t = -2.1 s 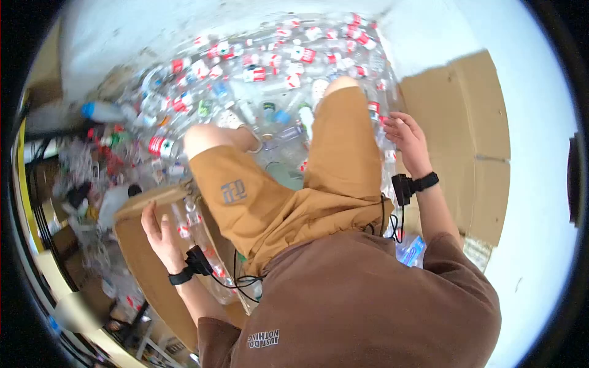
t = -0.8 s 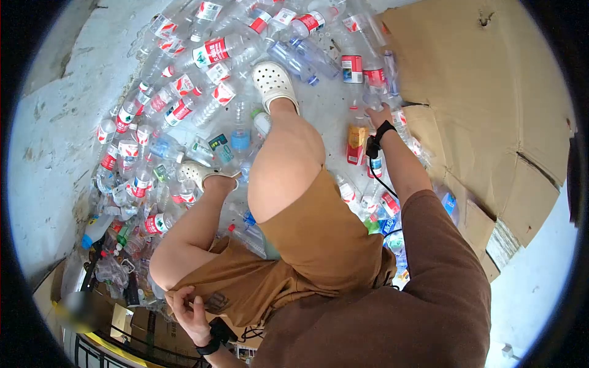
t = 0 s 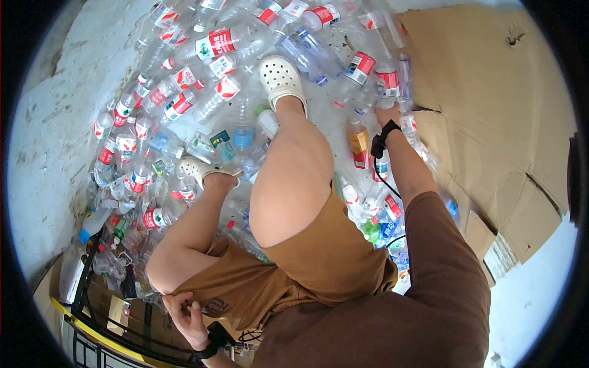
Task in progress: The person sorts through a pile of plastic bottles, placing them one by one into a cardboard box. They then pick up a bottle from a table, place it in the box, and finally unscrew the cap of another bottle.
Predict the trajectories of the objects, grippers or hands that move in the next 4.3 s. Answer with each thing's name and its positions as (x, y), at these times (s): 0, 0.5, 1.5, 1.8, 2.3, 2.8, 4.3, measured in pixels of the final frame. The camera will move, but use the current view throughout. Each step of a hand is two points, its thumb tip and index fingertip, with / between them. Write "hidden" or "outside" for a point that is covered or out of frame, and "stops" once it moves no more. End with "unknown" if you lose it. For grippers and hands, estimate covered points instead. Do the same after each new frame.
clear bottle with red, white and blue picture label: (387, 81) (384, 85) (306, 367) (205, 355) (199, 311) (204, 272) (203, 273)
left hand: (197, 303)/(190, 298) (196, 303)/(188, 297) (233, 359)/(207, 346) (236, 367)/(214, 364) (224, 321)/(222, 320) (219, 284)/(219, 283) outside
right hand: (376, 109)/(393, 102) (375, 106)/(392, 103) outside/(277, 363) (224, 363)/(209, 354) (233, 340)/(224, 325) outside/(221, 362) unknown

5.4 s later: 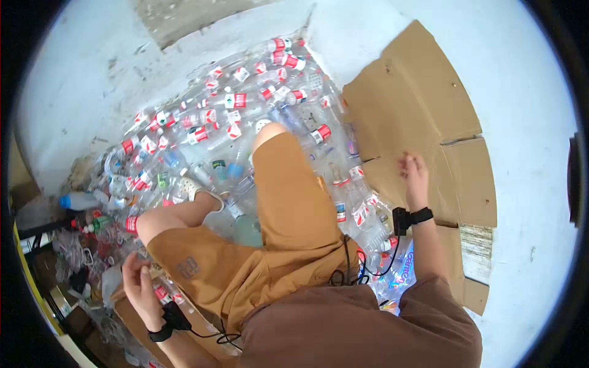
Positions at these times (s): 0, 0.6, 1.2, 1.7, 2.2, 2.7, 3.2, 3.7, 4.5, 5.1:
large clear water jug with red handle: (367, 213) (367, 213) (358, 202) (360, 192) (330, 106) (164, 316) (188, 349) (208, 338) (204, 350) (204, 350)
left hand: (143, 270)/(134, 253) (168, 228)/(165, 224) (171, 212)/(165, 211) (167, 226)/(161, 222) (158, 260)/(148, 242) (158, 347)/(142, 321) outside (217, 352)/(220, 360) (173, 318)/(166, 316) (154, 244)/(144, 227)
right hand: (409, 157)/(403, 153) (348, 203)/(355, 198) (345, 184)/(346, 176) (356, 177)/(360, 168) (417, 132)/(417, 103) (187, 299)/(153, 229) (173, 249)/(167, 224) (202, 232)/(196, 217) (312, 173)/(307, 156) (376, 199)/(373, 199)

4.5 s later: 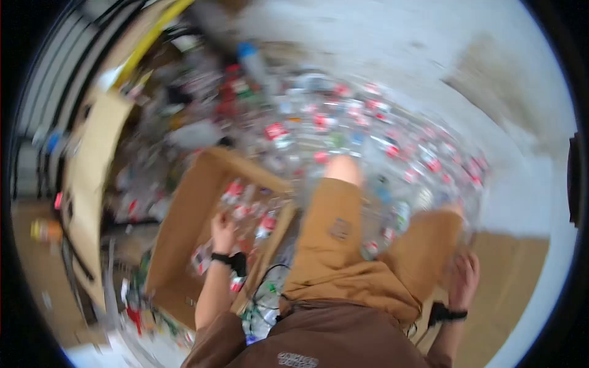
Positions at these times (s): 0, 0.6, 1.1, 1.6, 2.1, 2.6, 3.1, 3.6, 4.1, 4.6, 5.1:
clear bottle with red and white label and white cap: (396, 289) (396, 289) (396, 289) (401, 279) (443, 281) (459, 243) (333, 194) (201, 234) (207, 225) stops
left hand: (232, 222)/(227, 213) (349, 186)/(356, 168) (359, 176)/(363, 155) (382, 178)/(380, 160) (371, 182)/(373, 161) (412, 256)/(418, 210) (301, 242)/(286, 204) (201, 254)/(189, 242) (204, 243)/(193, 232) (210, 239)/(191, 232) (267, 199)/(260, 173)
right hand: (467, 263)/(469, 252) (429, 310)/(427, 309) (401, 289)/(406, 288) (400, 282)/(409, 283) (445, 281)/(454, 283) (475, 266)/(485, 238) (419, 237)/(422, 199) (437, 227)/(431, 214) (428, 229)/(426, 215) (432, 231)/(428, 219) (478, 263)/(476, 254)

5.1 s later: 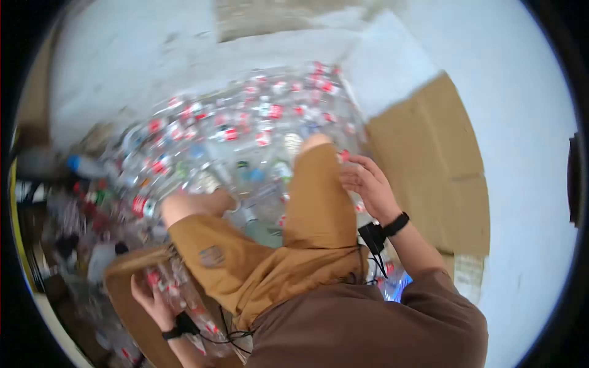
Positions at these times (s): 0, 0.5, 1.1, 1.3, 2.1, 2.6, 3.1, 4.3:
small clear bottle with white and red label: (353, 203) (353, 203) (353, 203) (353, 203) (370, 175) (261, 184) (145, 314) (234, 336)
left hand: (153, 290)/(132, 279) (191, 226)/(185, 206) (194, 206)/(184, 189) (195, 201)/(188, 186) (197, 211)/(189, 196) (216, 283)/(177, 237) (169, 342)/(146, 340) (235, 348)/(228, 343)
right hand: (359, 165)/(351, 157) (392, 220)/(388, 221) (353, 207)/(365, 204) (348, 208)/(361, 205) (358, 182)/(367, 179) (260, 219)/(258, 168) (188, 280)/(177, 246) (233, 235)/(225, 223)

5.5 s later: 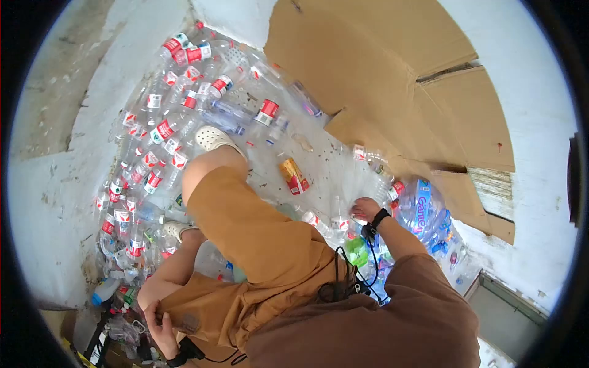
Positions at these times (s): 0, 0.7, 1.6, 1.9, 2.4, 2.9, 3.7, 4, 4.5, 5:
small clear bottle with white and red label: (342, 221) (340, 216) (327, 175) (279, 172) (206, 366) outside (272, 345) (258, 355) hidden hidden
left hand: (166, 317)/(157, 304) (157, 306)/(151, 296) (157, 310)/(148, 296) (174, 329)/(155, 310) outside outside (285, 347)/(277, 352) (265, 353)/(266, 361) (205, 348)/(194, 349) (164, 319)/(144, 310)
right hand: (356, 201)/(355, 202) (334, 222)/(334, 213) (329, 170)/(334, 157) (294, 162)/(274, 154) (196, 358)/(193, 347) (185, 339)/(189, 331) (189, 321)/(191, 317) (189, 316)/(189, 313) (250, 220)/(232, 219) (396, 173)/(391, 174)

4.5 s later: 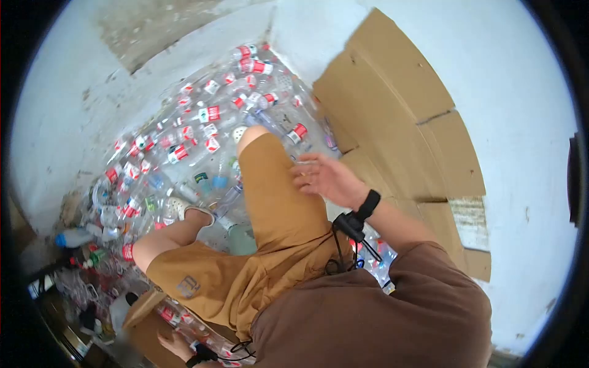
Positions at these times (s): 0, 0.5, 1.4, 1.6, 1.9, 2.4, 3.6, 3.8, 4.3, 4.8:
small clear bottle with white and red label: (362, 190) (362, 190) (359, 188) (346, 186) (342, 187) (309, 161) (193, 340) (187, 333) hidden hidden
left hand: (170, 331)/(156, 329) (159, 263)/(141, 244) (156, 247)/(138, 232) (154, 249)/(136, 232) (160, 254)/(140, 234) (177, 272)/(147, 245) (204, 343)/(198, 351) (198, 336)/(192, 343) (185, 329)/(174, 330) (157, 286)/(145, 271)
right hand: (322, 156)/(301, 159) (389, 201)/(384, 203) (353, 188)/(360, 185) (340, 184)/(346, 181) (347, 177)/(343, 181) (345, 147)/(310, 142) (202, 245)/(196, 252) (209, 243)/(202, 249) (233, 214)/(220, 220) (353, 151)/(341, 150)

